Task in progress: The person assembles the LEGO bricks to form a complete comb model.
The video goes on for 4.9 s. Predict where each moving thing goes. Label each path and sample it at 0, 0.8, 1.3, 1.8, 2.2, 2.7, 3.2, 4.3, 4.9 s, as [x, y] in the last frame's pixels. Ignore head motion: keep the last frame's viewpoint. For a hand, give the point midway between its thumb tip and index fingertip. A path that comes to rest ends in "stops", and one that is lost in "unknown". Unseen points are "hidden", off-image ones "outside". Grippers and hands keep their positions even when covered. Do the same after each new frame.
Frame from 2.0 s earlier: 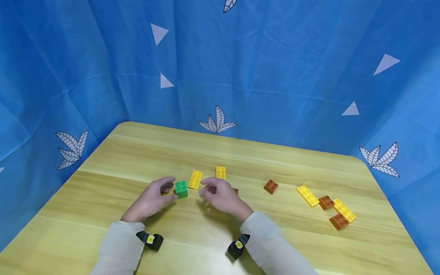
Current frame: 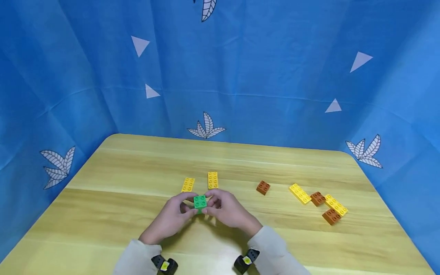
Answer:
green 2x2 brick: [200, 203] [229, 215] [241, 224] [242, 227] stops
left hand: [200, 202] [230, 216] [243, 223] [243, 226] stops
right hand: [205, 202] [233, 217] [246, 226] [246, 230] [246, 232] [245, 232] [245, 232] [264, 206] [270, 187]

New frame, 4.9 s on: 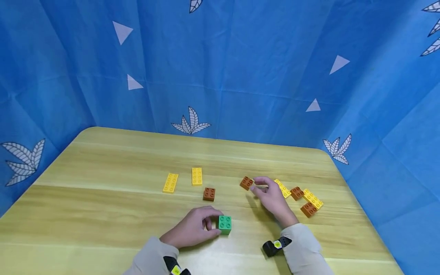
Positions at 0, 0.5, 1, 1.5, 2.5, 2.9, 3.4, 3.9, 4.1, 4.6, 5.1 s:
brown 2x2 brick: [246, 183] [246, 182] [246, 184] [246, 183] [246, 187] [243, 191] [235, 200] [228, 212] [227, 217] stops
right hand: [253, 183] [248, 183] [247, 183] [247, 182] [247, 185] [244, 188] [235, 198] [228, 209] [227, 215] [226, 218] [225, 218]

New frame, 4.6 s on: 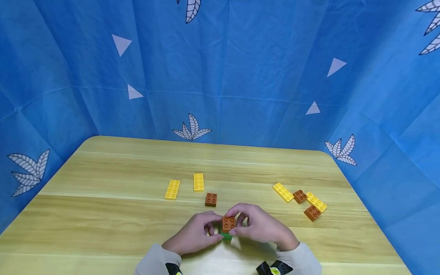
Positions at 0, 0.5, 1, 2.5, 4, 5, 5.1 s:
left hand: [228, 227] [228, 228] [228, 225] [227, 225] [191, 190] [176, 190] [176, 190]

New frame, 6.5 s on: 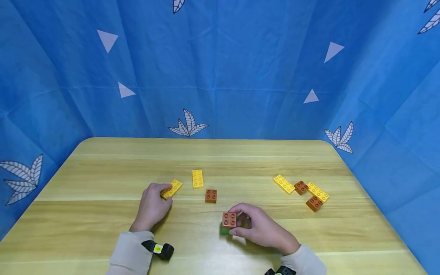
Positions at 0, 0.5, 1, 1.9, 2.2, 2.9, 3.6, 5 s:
yellow 2x4 plate: [172, 189] [169, 189] [173, 183] [210, 191] [220, 197] [233, 209] [237, 215] [238, 216]
left hand: [173, 191] [170, 191] [175, 184] [209, 193] [218, 199] [231, 211] [234, 218] [235, 217]
right hand: [230, 222] [230, 222] [230, 221] [231, 221] [230, 221] [230, 221] [230, 223] [239, 215]

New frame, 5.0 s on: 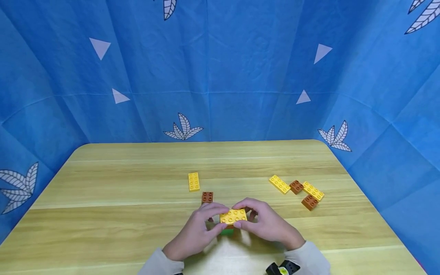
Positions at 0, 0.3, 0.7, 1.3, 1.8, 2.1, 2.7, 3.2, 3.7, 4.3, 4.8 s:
right hand: [234, 215] [235, 216] [235, 217] [235, 218] [235, 215] [234, 216] [233, 216] [236, 214] [263, 191] [285, 188] [298, 192]

